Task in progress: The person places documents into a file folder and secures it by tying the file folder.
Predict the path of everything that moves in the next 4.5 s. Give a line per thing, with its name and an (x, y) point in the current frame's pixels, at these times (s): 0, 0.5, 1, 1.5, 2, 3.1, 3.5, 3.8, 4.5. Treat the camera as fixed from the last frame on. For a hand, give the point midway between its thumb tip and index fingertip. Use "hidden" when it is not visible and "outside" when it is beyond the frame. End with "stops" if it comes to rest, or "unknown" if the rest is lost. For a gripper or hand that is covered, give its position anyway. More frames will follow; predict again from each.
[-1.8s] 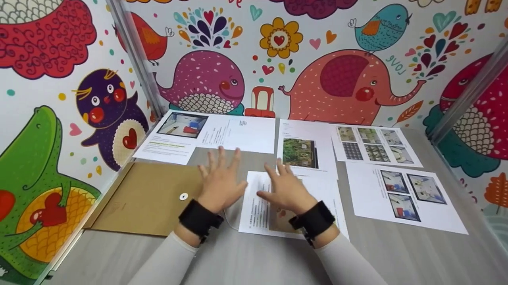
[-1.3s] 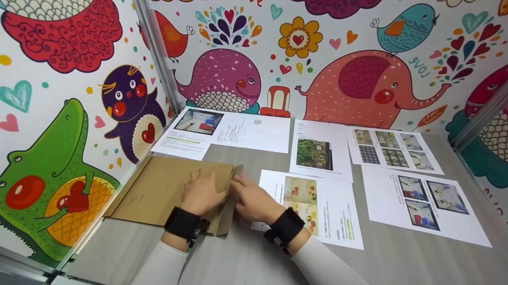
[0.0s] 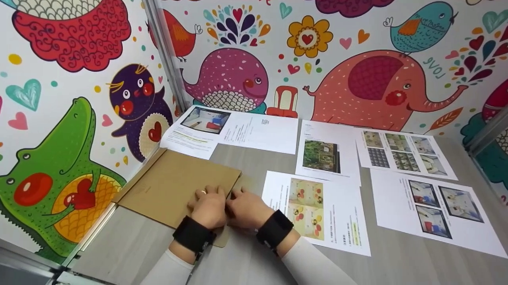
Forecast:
brown string-tie file envelope: (179, 191) (179, 191) (180, 186) (180, 193) (180, 195) (190, 188) (187, 189) (180, 190) (180, 192)
left hand: (224, 205) (218, 196) (216, 190) (215, 192) (217, 205) (208, 201) (205, 200) (199, 198) (209, 203)
right hand: (226, 216) (223, 218) (215, 225) (213, 221) (221, 222) (210, 220) (212, 223) (220, 222) (224, 224)

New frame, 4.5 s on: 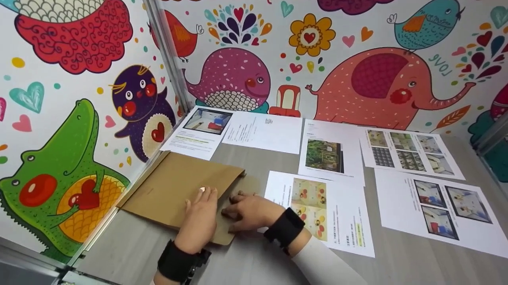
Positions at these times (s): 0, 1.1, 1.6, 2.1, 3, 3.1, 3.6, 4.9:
printed sheet with yellow picture: (316, 211) (315, 210) (315, 211) (313, 211) (309, 222) (308, 224) (315, 205) (318, 158)
left hand: (211, 203) (284, 191) (283, 202) (283, 202) (282, 196) (282, 196) (279, 172) (277, 166)
right hand: (227, 224) (347, 188) (347, 196) (343, 198) (343, 210) (343, 213) (343, 198) (313, 183)

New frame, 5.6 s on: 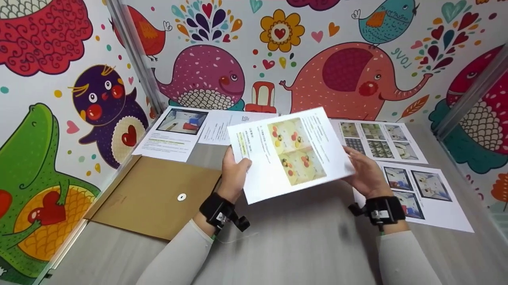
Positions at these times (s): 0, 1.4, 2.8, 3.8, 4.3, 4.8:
brown string-tie file envelope: (156, 197) (156, 196) (168, 188) (175, 188) stops
printed sheet with yellow picture: (291, 154) (282, 175) (265, 181) (237, 188) (236, 190) hidden
left hand: (246, 153) (207, 202) (217, 182) (223, 182) (226, 183) (229, 188)
right hand: (342, 153) (315, 174) (295, 176) (260, 189) (240, 193) (245, 190)

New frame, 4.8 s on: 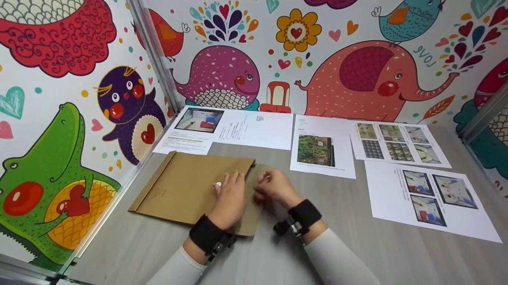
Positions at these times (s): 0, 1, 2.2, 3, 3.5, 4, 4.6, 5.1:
printed sheet with three photos: (428, 199) (428, 199) (428, 199) (424, 199) (421, 196) (414, 193) (406, 180) (400, 176)
left hand: (243, 187) (300, 191) (381, 204) (386, 207) (385, 204) (384, 205) (381, 203) (386, 192)
right hand: (258, 189) (327, 171) (464, 200) (460, 203) (465, 206) (456, 203) (441, 191) (427, 193)

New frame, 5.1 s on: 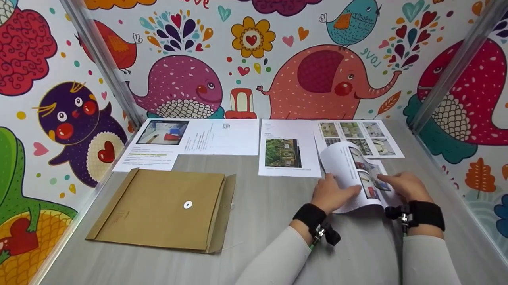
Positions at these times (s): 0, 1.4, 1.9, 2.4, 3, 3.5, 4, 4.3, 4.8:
printed sheet with three photos: (357, 172) (346, 158) (341, 153) (324, 158) (305, 164) (288, 175) (275, 183) (274, 183) (259, 188)
left hand: (348, 187) (332, 167) (290, 155) (223, 179) (212, 206) (209, 200) (207, 193) (211, 190) (219, 193)
right hand: (385, 184) (374, 166) (380, 157) unknown

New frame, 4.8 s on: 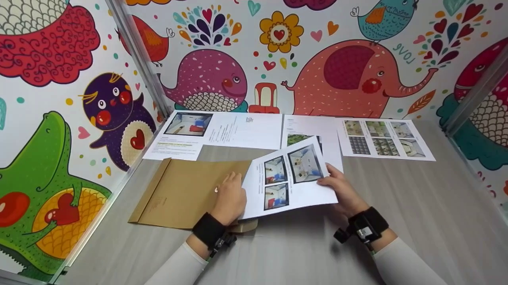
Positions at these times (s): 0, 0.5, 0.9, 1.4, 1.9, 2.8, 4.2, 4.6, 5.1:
brown string-tie file envelope: (192, 194) (196, 195) (194, 196) (195, 195) (202, 197) (197, 195) (205, 189) (208, 190) (210, 191)
printed sheet with three photos: (279, 182) (261, 197) (266, 193) (262, 196) (265, 197) (260, 194) (261, 193) (261, 182) (262, 188)
left hand: (241, 183) (246, 187) (243, 184) (244, 184) (251, 187) (246, 182) (246, 186) (252, 190) (253, 192)
right hand: (314, 175) (285, 190) (284, 189) (278, 195) (273, 196) (266, 190) (261, 192) (251, 194) (263, 196)

